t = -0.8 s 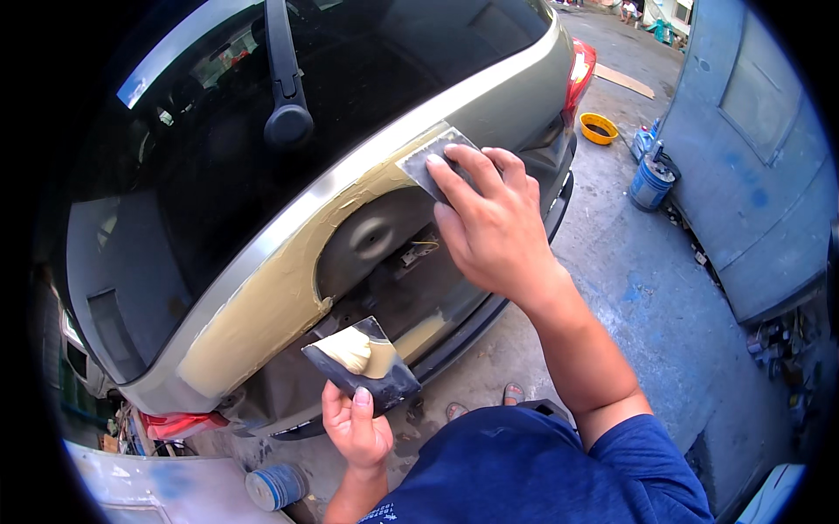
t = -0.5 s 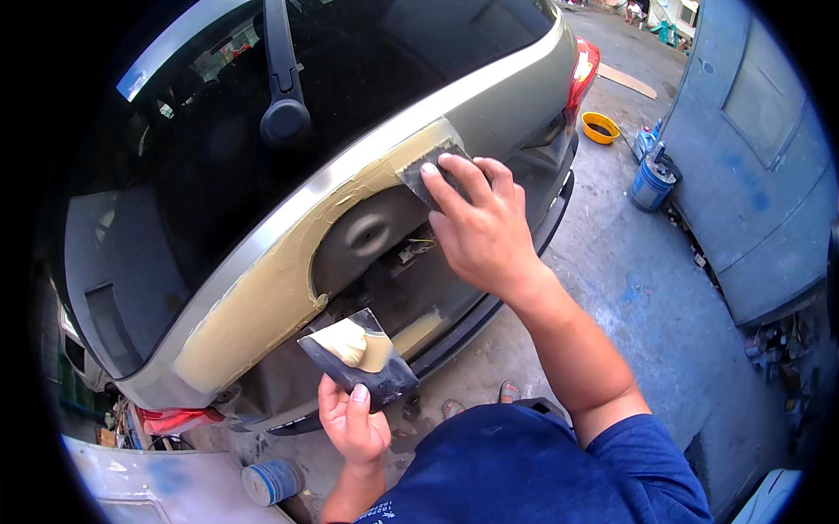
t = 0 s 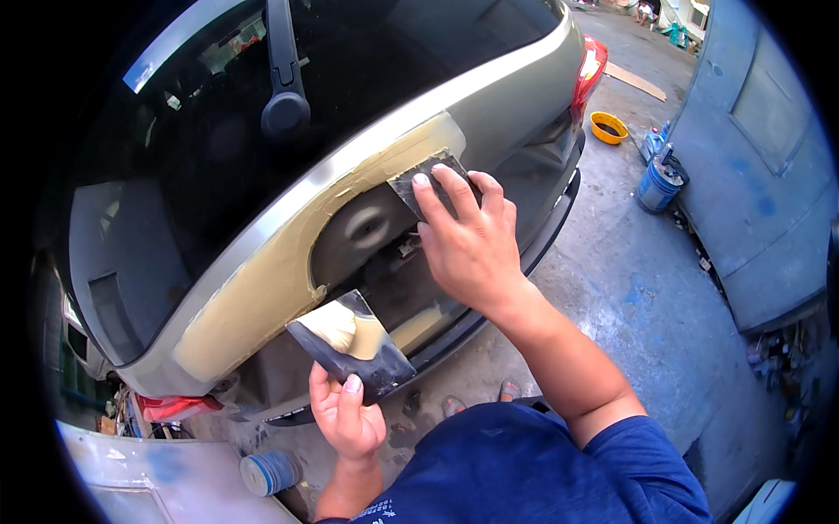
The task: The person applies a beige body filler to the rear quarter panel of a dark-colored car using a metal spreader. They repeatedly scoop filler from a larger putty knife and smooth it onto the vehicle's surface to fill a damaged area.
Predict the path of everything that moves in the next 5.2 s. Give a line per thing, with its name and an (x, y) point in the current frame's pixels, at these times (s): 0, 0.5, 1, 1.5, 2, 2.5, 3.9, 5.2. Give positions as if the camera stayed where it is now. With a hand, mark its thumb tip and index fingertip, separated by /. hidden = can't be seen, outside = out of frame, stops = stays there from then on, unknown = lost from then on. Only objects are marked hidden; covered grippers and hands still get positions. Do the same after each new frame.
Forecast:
small metal spreader: (433, 187) (421, 170) (407, 169) (439, 172) (476, 185) (456, 289) (441, 157) (455, 158)
large putty knife with beige filler: (350, 345) (356, 336) (355, 338) (355, 340) (364, 323) (397, 289) (387, 327) (388, 324)
right hand: (435, 226)/(423, 182) (436, 212)/(411, 181) (437, 207)/(402, 189) (464, 205)/(427, 190) (495, 228)/(468, 206) (487, 324)/(461, 301) (456, 201)/(440, 156) (466, 199)/(453, 154)

